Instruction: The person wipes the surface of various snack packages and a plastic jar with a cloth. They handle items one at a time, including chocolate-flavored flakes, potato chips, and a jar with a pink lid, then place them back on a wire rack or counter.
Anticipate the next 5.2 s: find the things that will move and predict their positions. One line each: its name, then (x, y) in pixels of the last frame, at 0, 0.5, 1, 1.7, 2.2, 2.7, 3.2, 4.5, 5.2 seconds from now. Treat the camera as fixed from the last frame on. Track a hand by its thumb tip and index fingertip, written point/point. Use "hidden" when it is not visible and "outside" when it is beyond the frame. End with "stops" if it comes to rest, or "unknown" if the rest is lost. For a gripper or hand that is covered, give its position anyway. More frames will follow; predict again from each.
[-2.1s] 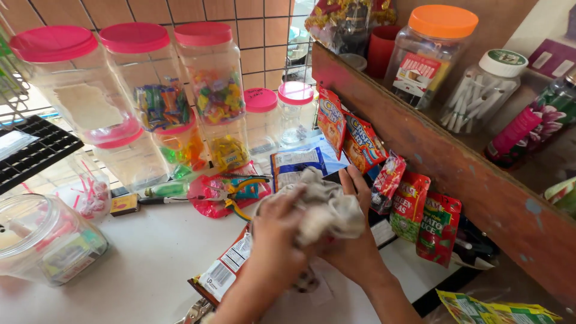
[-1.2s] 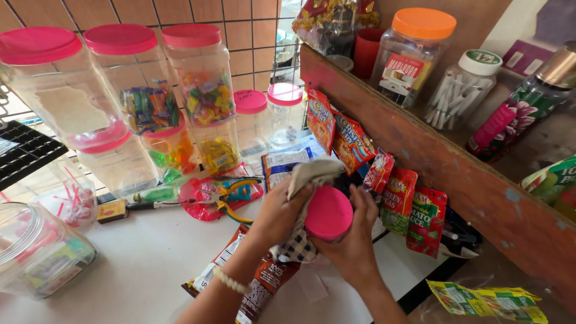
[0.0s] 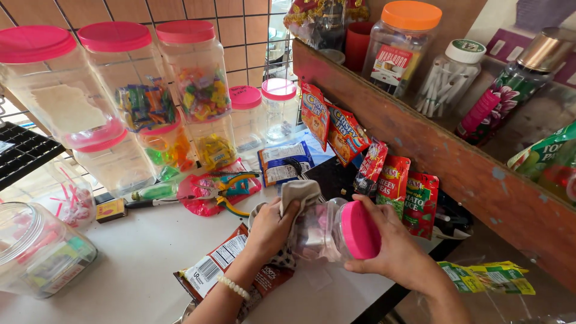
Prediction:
clear plastic jar with pink lid: (333, 231) (339, 222) (331, 228) (345, 237) (328, 235) (326, 237) (324, 243) (331, 226) (313, 236)
beige and checkered cloth: (292, 207) (308, 205) (291, 204) (313, 213) (279, 216) (282, 214) (285, 210) (294, 208) (288, 204)
left hand: (300, 199)/(298, 201) (327, 217)/(324, 197) (300, 207)/(301, 200) (334, 227)/(332, 206) (295, 202)/(292, 206) (302, 217)/(297, 207) (308, 204)/(305, 206) (324, 225)/(312, 202) (287, 197)/(297, 198)
right hand: (343, 269)/(356, 191) (320, 246)/(349, 189) (327, 263)/(337, 195) (328, 253)/(339, 195) (345, 267)/(353, 200) (338, 271)/(353, 204) (337, 280)/(337, 208) (326, 256)/(355, 190) (308, 277)/(332, 202)

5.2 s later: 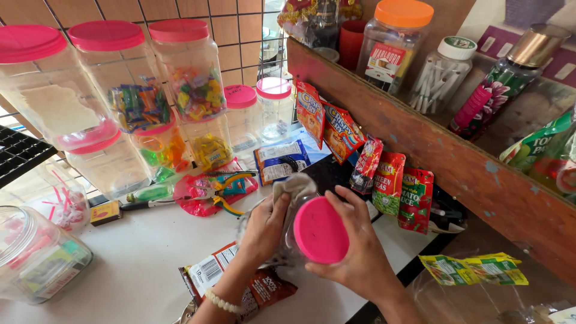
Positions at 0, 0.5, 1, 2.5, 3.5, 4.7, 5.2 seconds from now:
clear plastic jar with pink lid: (312, 229) (304, 211) (278, 209) (305, 188) (314, 202) (342, 205) (320, 196)
beige and checkered cloth: (286, 198) (283, 193) (266, 180) (281, 219) (274, 202) (287, 195) (258, 199)
left hand: (285, 191)/(295, 192) (284, 200)/(279, 179) (279, 172)/(271, 160) (301, 229)/(288, 202) (291, 215)/(289, 189) (325, 226)/(320, 191) (269, 187)/(276, 180)
right hand: (308, 269)/(330, 194) (285, 229)/(319, 177) (267, 233)/(293, 175) (313, 202)/(338, 174) (311, 222)/(324, 184) (324, 217)/(342, 189) (360, 222)/(375, 170)

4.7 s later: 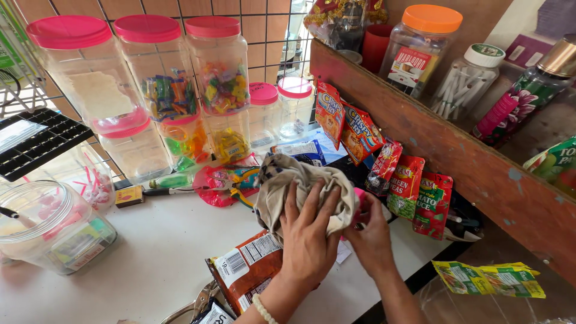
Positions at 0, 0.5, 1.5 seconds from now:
clear plastic jar with pink lid: (353, 209) (333, 197) (313, 219)
beige and checkered cloth: (301, 193) (273, 196) (298, 186)
left hand: (337, 227)/(334, 192) (284, 185)/(290, 179) (313, 189)/(312, 173)
right hand: (335, 219)/(354, 193) (372, 224)/(389, 176) (297, 242)/(329, 180)

